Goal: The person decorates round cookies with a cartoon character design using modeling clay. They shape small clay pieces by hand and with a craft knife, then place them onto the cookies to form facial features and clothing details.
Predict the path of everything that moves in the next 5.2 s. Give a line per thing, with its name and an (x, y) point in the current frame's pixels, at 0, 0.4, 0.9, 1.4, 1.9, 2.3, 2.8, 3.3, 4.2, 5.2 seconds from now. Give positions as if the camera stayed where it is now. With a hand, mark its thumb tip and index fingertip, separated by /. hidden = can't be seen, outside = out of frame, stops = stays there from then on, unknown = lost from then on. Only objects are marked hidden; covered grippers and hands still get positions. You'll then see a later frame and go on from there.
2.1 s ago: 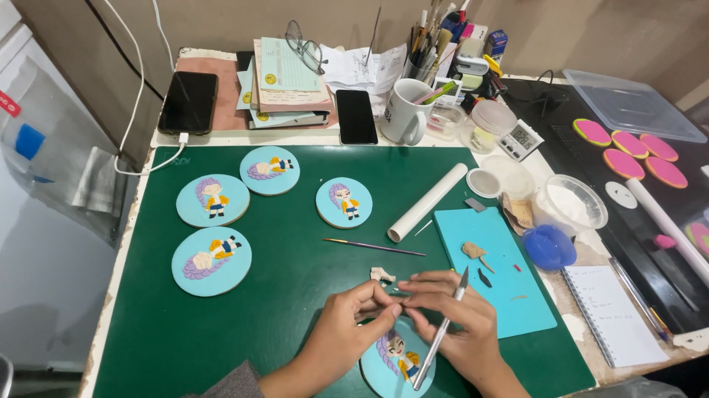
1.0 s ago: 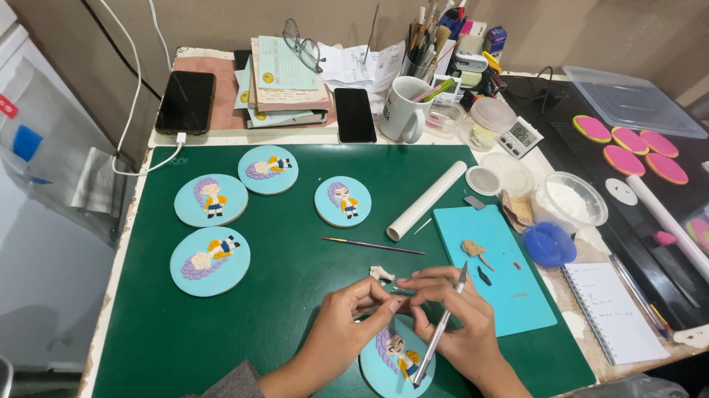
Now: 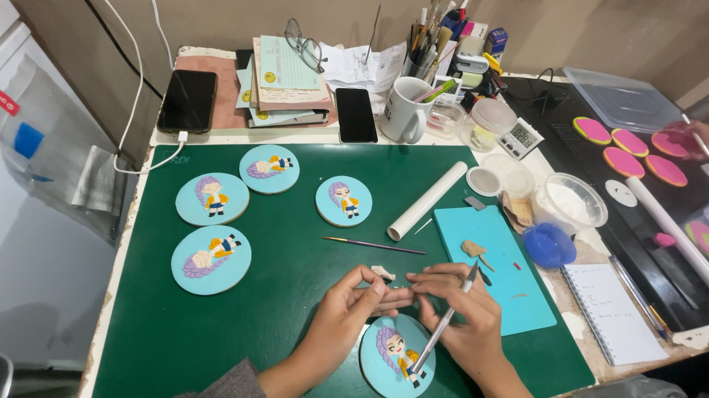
silver craft knife: (444, 321) (443, 320) (443, 321) (448, 319) (448, 320) (447, 364) (446, 377) (441, 379) (439, 380) (446, 374)
left hand: (384, 282)/(383, 295) (380, 275)/(381, 292) (378, 274)/(381, 290) (380, 277)/(383, 291) (381, 277)/(382, 293) (368, 267)/(371, 281) stops
right hand: (417, 294)/(415, 288) (424, 290)/(411, 280) (431, 288)/(413, 278) (425, 288)/(416, 286) (425, 289)/(418, 285) (425, 345)/(407, 342) (424, 357)/(409, 346) (423, 356)/(404, 345) (415, 359)/(402, 344) (431, 354)/(406, 350)

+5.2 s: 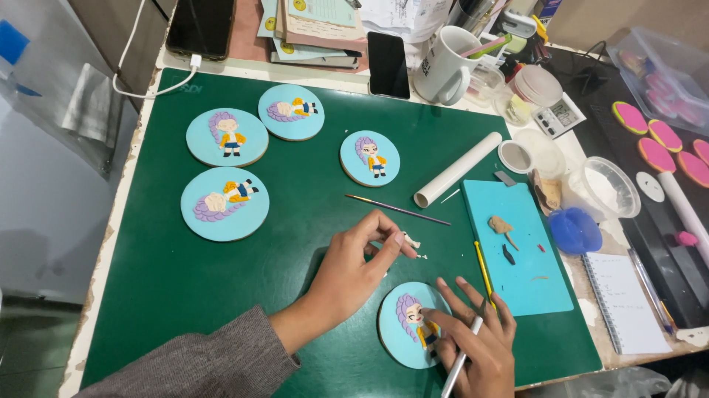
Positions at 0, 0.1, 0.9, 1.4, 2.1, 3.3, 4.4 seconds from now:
silver craft knife: (464, 348) (462, 349) (468, 349) (466, 326) (473, 328) (464, 325) (464, 325)
left hand: (402, 234)/(401, 249) (403, 234)/(401, 249) (415, 249)/(416, 257) (428, 284)/(427, 286) (426, 281)/(426, 284) (425, 288)/(417, 293) (426, 279)/(426, 287)
right hand: (451, 327)/(424, 320) (445, 325)/(423, 322) (448, 324)/(424, 317) (438, 292)/(434, 288) (441, 291)/(444, 290) (436, 293)/(437, 294) (435, 294)/(436, 293)

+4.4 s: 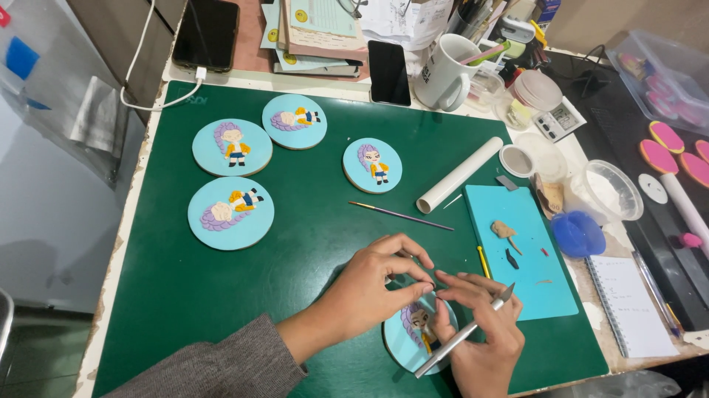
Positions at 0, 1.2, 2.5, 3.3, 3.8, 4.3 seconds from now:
silver craft knife: (468, 329) (471, 330) (475, 330) (474, 326) (480, 331) (488, 341)
left hand: (429, 284)/(429, 292) (424, 278)/(432, 280) (416, 270)/(424, 262) (417, 276)/(432, 265) (423, 259)/(456, 282) (443, 285)/(462, 288)
right hand: (438, 299)/(439, 298) (442, 295)/(443, 289) (447, 295)/(452, 299) (446, 293)/(446, 289) (463, 291)/(462, 280) (455, 302)/(456, 300)

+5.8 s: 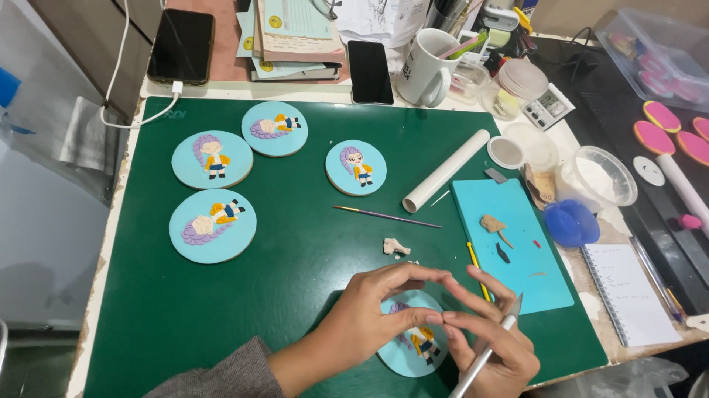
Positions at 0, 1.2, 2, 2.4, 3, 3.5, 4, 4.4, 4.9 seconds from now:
silver craft knife: (487, 350) (487, 337) (473, 331) (476, 332) (489, 346) (462, 347) (477, 345) (486, 333) (485, 332)
left hand: (439, 312)/(448, 279) (414, 283)/(454, 294) (396, 259)/(448, 276) (393, 256)/(447, 277) (411, 285)/(459, 282) (410, 295)/(459, 297) (413, 292)/(463, 294) (406, 275)/(457, 288) (401, 265)/(453, 288)
right hand: (445, 322)/(443, 314) (463, 290)/(462, 286) (469, 297)/(452, 273) (469, 295)/(458, 272) (448, 304)/(441, 299) (414, 308)/(416, 308) (433, 306)/(439, 305) (453, 295)/(454, 294) (458, 289)/(456, 281)

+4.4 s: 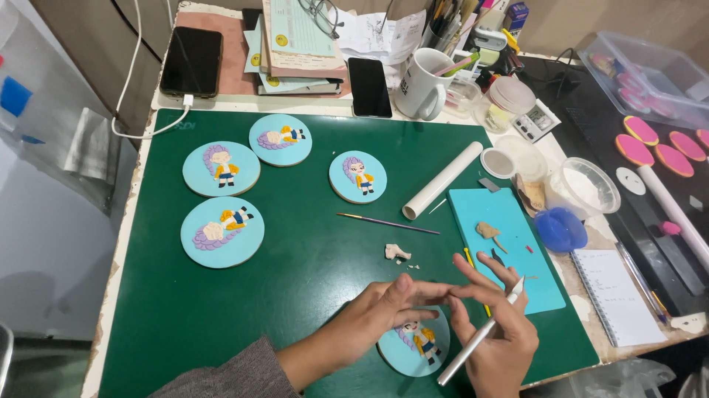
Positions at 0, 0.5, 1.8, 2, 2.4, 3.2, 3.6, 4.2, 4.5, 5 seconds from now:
silver craft knife: (483, 331) (482, 329) (452, 323) (454, 323) (458, 323) (481, 325) (476, 330) (465, 337) (464, 337) (472, 334)
left hand: (408, 274)/(455, 288) (403, 266)/(451, 289) (393, 261)/(436, 261) (395, 265)/(434, 268) (386, 251)/(442, 268) (405, 271)/(450, 281) (425, 297)/(438, 296) (426, 299)/(427, 300) (420, 303)/(422, 304) (419, 292)/(423, 299)
right hand: (451, 295)/(452, 295) (456, 290)/(454, 283) (456, 295)/(435, 263) (454, 295)/(437, 263) (460, 299)/(441, 260) (455, 294)/(456, 298) (448, 295)/(449, 298) (434, 301)/(431, 301) (432, 303)/(429, 302) (442, 296)/(445, 300)

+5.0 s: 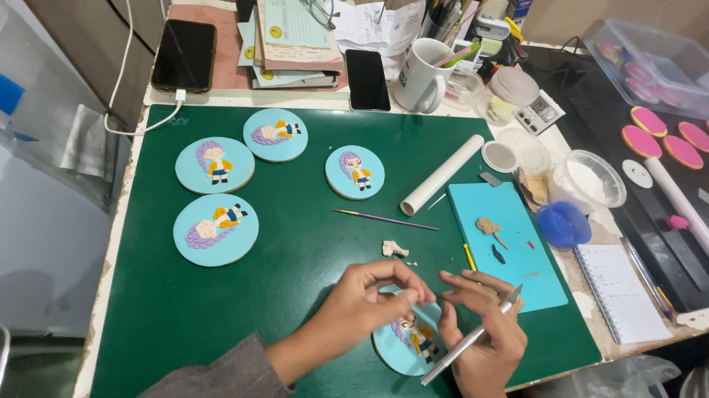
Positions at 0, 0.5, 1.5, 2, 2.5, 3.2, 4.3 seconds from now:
silver craft knife: (474, 334) (473, 335) (476, 328) (473, 330) (471, 336) (473, 330) (494, 335)
left hand: (420, 292)/(424, 298) (410, 366)/(405, 357) unknown
right hand: (444, 295)/(446, 299) (445, 300)/(447, 306) (441, 294)/(443, 296) (433, 298)/(443, 298) (433, 303)/(435, 299) (454, 294)/(439, 281) (471, 306)/(456, 304)

